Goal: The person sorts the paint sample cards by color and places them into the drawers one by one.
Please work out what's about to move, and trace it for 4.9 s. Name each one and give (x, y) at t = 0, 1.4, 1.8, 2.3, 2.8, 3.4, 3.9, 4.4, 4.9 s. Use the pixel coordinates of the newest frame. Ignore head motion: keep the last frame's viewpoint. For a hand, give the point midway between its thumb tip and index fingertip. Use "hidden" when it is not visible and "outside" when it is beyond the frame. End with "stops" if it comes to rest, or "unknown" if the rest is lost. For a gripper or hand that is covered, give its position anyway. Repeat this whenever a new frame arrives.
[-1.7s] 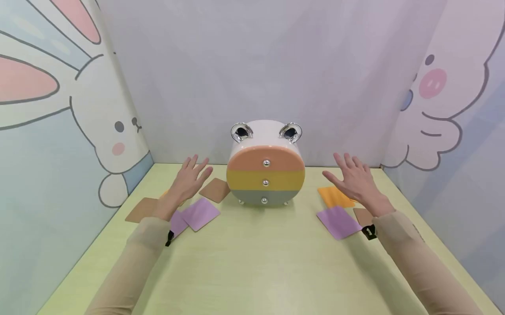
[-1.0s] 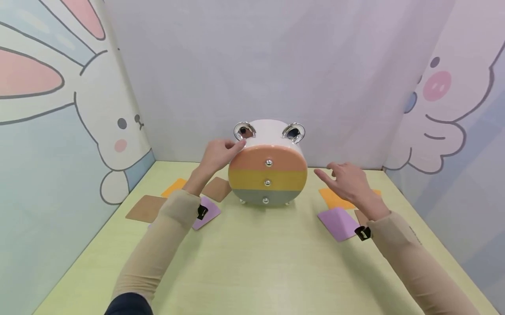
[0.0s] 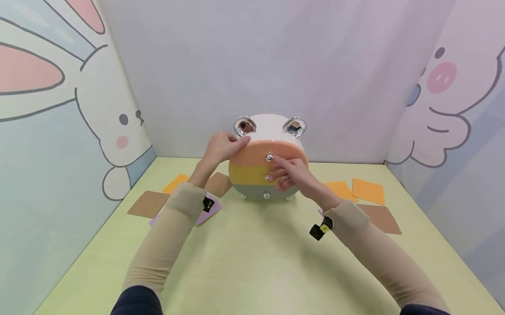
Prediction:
peach-orange drawer: (268, 155) (269, 158) (270, 163) (271, 169) stops
right hand: (273, 165) (265, 164) (266, 173) (266, 181) (266, 185) (327, 171) (384, 190) (386, 195) (392, 193)

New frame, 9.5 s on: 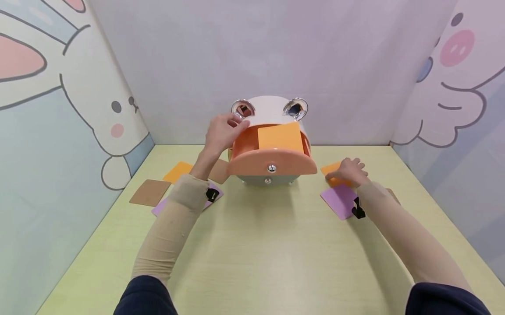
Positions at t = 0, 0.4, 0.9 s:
orange paint sample card: (338, 173) (337, 173) (340, 141)
right hand: (338, 175) (337, 176) (341, 141)

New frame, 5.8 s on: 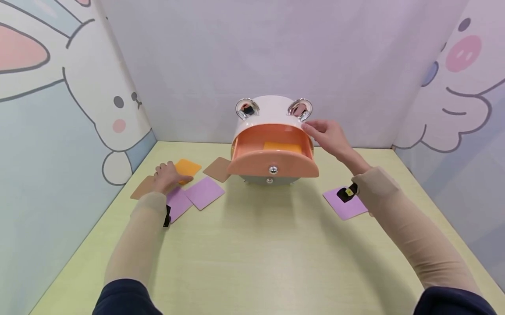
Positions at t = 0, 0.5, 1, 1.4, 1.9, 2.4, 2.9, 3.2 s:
orange paint sample card: (185, 170) (187, 170) (187, 167) (185, 168) (184, 161) (192, 148) (214, 135) (231, 130)
left hand: (178, 173) (179, 174) (180, 167) (177, 170) (176, 165) (186, 149) (206, 134) (223, 129)

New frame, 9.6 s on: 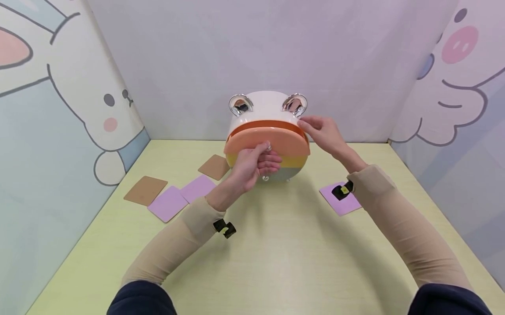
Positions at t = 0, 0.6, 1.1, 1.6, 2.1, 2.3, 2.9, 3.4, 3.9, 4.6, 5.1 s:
yellow drawer: (279, 162) (279, 162) (279, 162) (279, 162) (268, 158) (268, 158) (267, 159) (268, 165) (268, 172) (269, 178) (269, 183)
left hand: (273, 147) (273, 138) (274, 138) (268, 162) (271, 163) (272, 160) (273, 161) (275, 170) (275, 181) (275, 193) (276, 201)

